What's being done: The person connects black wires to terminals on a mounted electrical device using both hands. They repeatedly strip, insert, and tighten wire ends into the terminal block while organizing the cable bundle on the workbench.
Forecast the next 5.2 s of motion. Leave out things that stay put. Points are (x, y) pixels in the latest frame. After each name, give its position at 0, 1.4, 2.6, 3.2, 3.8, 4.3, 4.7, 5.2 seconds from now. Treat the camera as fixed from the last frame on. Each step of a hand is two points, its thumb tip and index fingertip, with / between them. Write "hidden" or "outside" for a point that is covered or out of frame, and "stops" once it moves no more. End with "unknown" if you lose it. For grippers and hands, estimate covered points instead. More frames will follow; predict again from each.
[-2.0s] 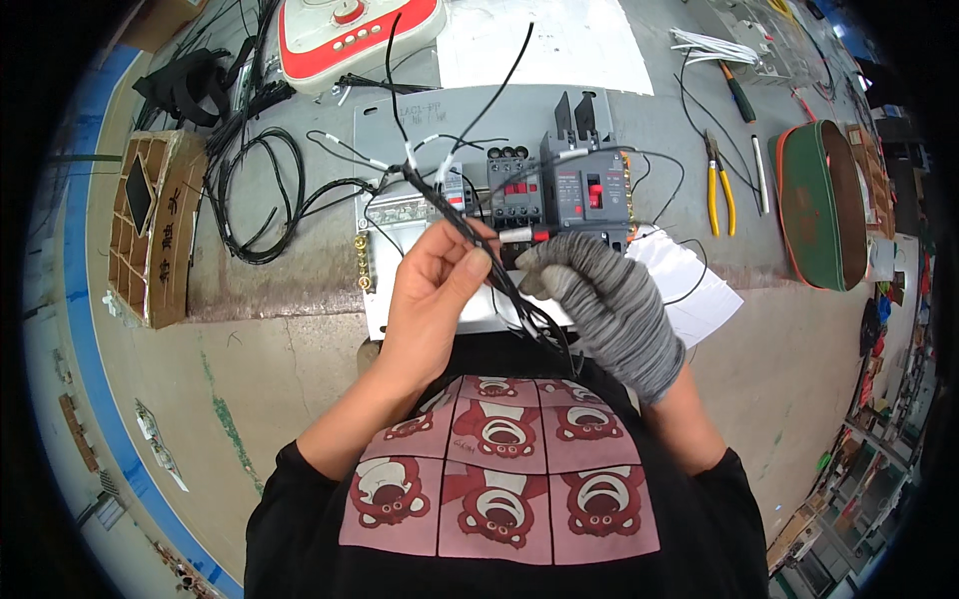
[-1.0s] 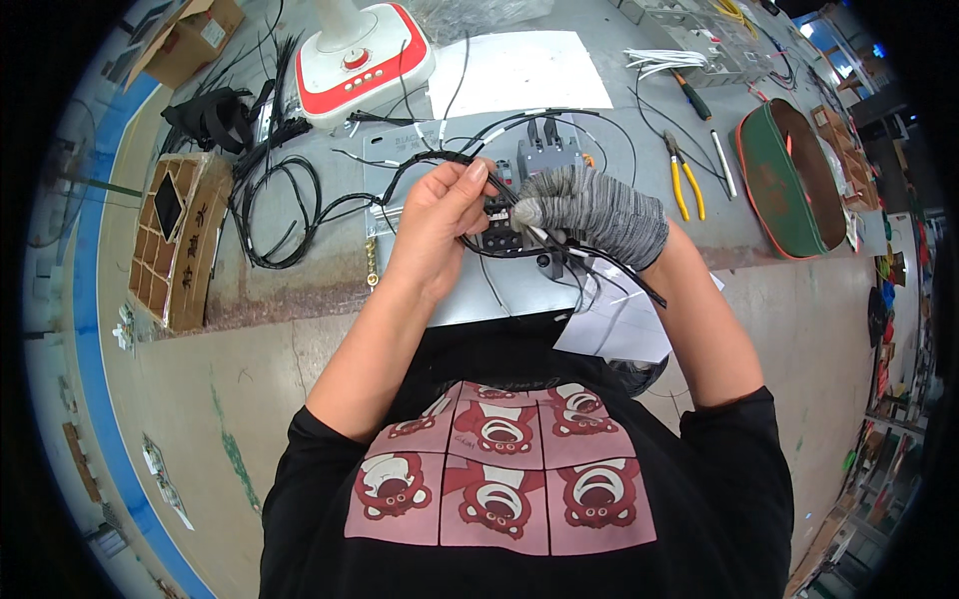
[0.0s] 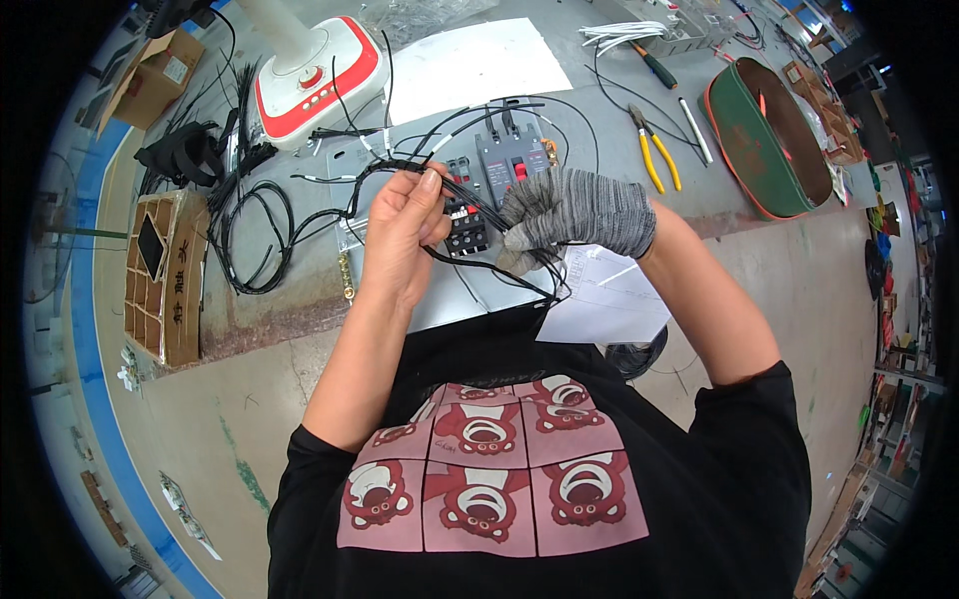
black wire harness with white labels: (423, 169) (425, 168) (418, 167) (416, 177) (401, 182) (406, 189) (407, 178) (396, 187)
left hand: (432, 172)/(445, 177) (430, 169)/(446, 175) (440, 172)/(448, 183) (429, 187)/(439, 178) (412, 186)/(431, 191) (421, 195)/(437, 201) (419, 179)/(437, 184) (407, 188)/(425, 187)
right hand: (513, 244)/(506, 234) (530, 240)/(512, 215) (479, 153)/(464, 131) (532, 181)/(513, 169) (506, 198)/(498, 200) (488, 180)/(483, 163) (520, 197)/(522, 188) (517, 256)/(523, 253)

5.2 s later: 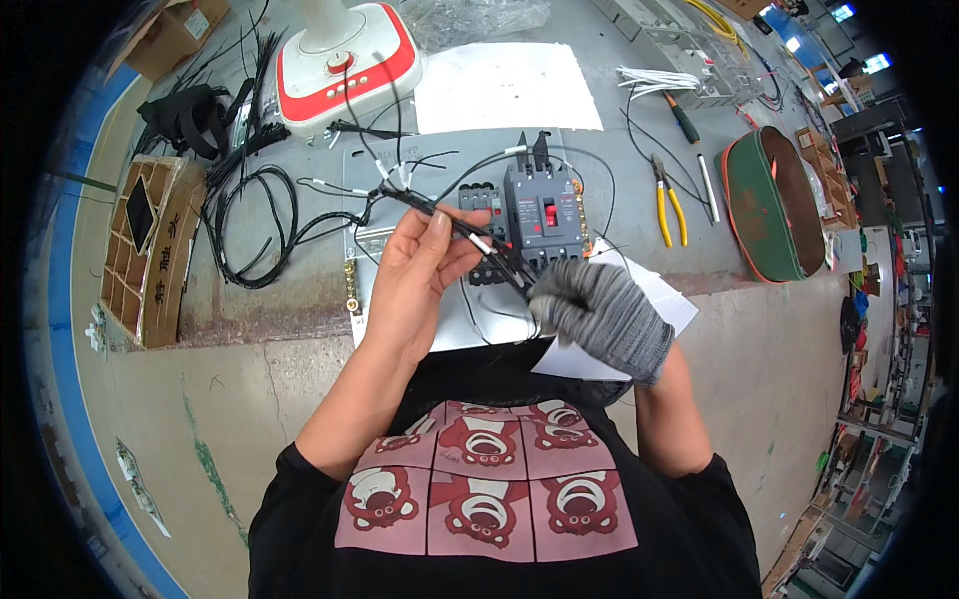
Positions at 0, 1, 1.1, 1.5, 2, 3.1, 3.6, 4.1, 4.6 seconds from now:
black wire harness with white labels: (429, 210) (464, 162) (475, 150) (497, 158) (494, 147) (478, 184) (484, 187) (488, 181) (485, 173)
left hand: (442, 214)/(459, 216) (479, 186)/(483, 190) (470, 172)/(472, 167) (486, 163)/(491, 148) (477, 153)/(485, 138) (450, 185)/(474, 180) (476, 193)/(486, 180) (482, 188)/(479, 178) (472, 180)/(468, 165)
right hand: (541, 301)/(544, 297) (497, 163)/(493, 160) (502, 149)/(498, 147) (516, 151)/(515, 150) (512, 138)/(505, 135) (502, 155)/(486, 151) (514, 180)/(500, 169) (533, 196)/(516, 185) (542, 186)/(539, 184)

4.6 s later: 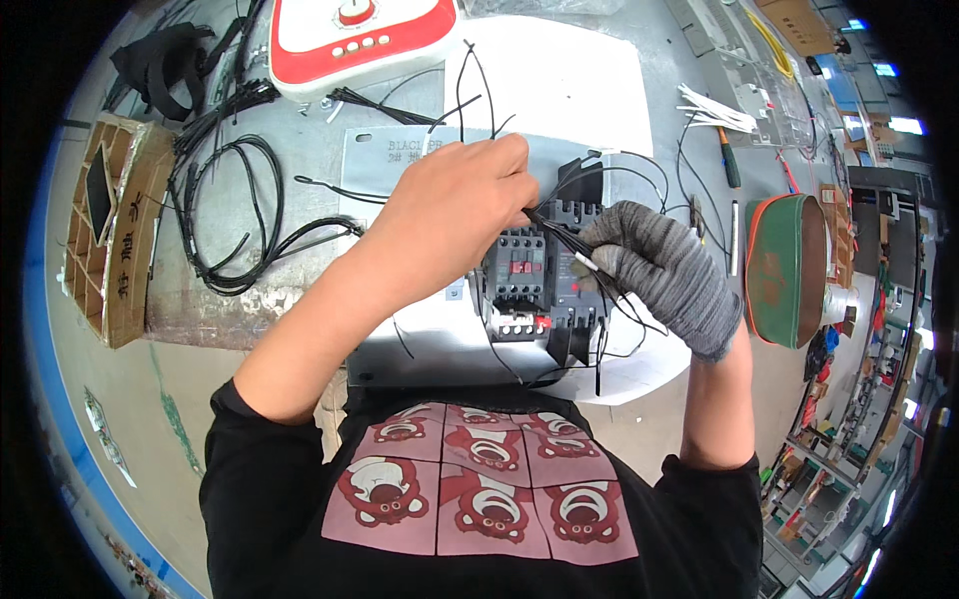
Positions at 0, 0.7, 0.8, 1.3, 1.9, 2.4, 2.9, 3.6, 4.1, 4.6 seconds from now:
black wire harness with white labels: (533, 216) (510, 234) (507, 233) (494, 238) (492, 233) (488, 233) (484, 242) (483, 244) (484, 238) (486, 232)
left hand: (515, 220)/(516, 202) (522, 273)/(534, 270) (523, 255)/(538, 257) (528, 271)/(533, 275) (527, 273)/(525, 273) (530, 283)/(523, 285) (520, 295)/(504, 308) (516, 281)/(523, 278) (502, 272)/(516, 260) (518, 230)/(536, 242)
right hand: (598, 253)/(592, 244) (568, 282)/(574, 239) (576, 280)/(577, 240) (610, 296)/(607, 276) (569, 308)/(580, 280) (562, 316)/(577, 287) (566, 327)/(564, 277) (553, 301)/(538, 279) (546, 290)/(550, 270) (557, 372)/(570, 344)

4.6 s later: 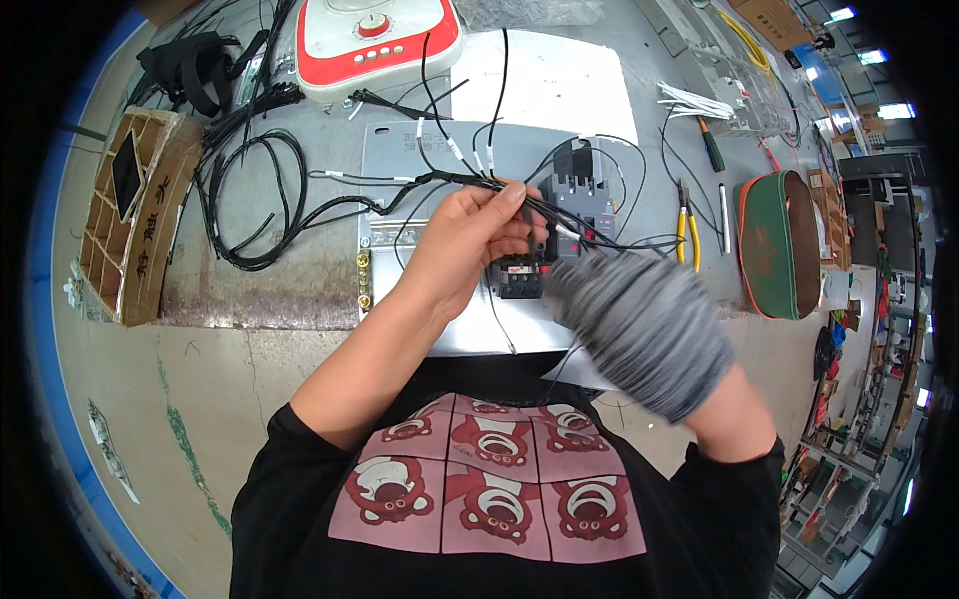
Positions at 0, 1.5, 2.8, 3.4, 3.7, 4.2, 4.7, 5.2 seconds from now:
black wire harness with white labels: (494, 186) (503, 181) (525, 182) (524, 184) (514, 187) (526, 190) (523, 168) (530, 173)
left hand: (521, 187)/(538, 202) (519, 200)/(532, 207) (515, 186)/(519, 174) (516, 187)/(516, 173) (497, 182)/(511, 169) (514, 191)/(514, 181) (520, 186)/(524, 173) (528, 182)/(531, 181)
right hand: (564, 304)/(574, 278) (583, 224)/(579, 206) (586, 184)/(579, 166) (612, 133)/(604, 122) (591, 155)/(577, 132) (551, 135)/(549, 130) (595, 185)/(580, 171) (554, 295)/(532, 256)

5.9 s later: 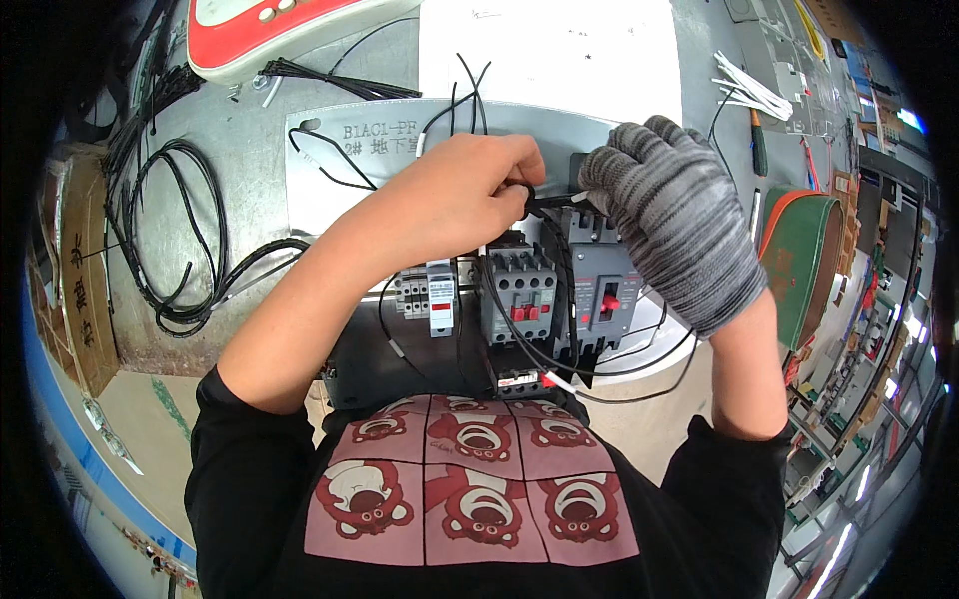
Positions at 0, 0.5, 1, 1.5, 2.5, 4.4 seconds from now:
left hand: (512, 194)/(529, 177) (514, 193)/(529, 187) (531, 196)/(529, 184) (537, 194)/(529, 180) (530, 191)/(526, 177) (520, 206)/(522, 182)
right hand: (609, 188)/(607, 169) (593, 178)/(578, 156) (603, 187)/(596, 166) (593, 170)/(582, 139) (586, 174)/(593, 157) (568, 148)/(577, 147)

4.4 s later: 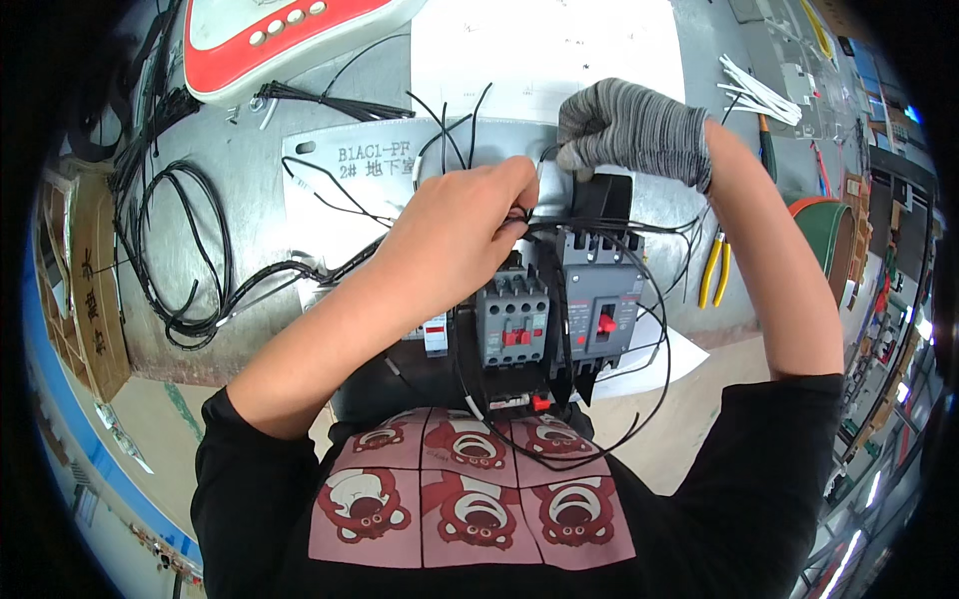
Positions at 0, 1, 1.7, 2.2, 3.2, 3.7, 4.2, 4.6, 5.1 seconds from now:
left hand: (514, 224)/(516, 200) (513, 235)/(528, 194) (509, 233)/(522, 198) (509, 235)/(523, 190) (522, 235)/(524, 191) (515, 235)/(522, 194) (518, 238)/(518, 198) (524, 234)/(523, 197) (532, 225)/(540, 176)
right hand: (563, 162)/(573, 160) (554, 169)/(567, 174) (553, 170)/(563, 169) (555, 168)/(565, 167) (553, 169)/(564, 168) (550, 168)/(562, 166) (547, 167)/(559, 168) (544, 156)/(560, 157) (570, 106)/(574, 100)

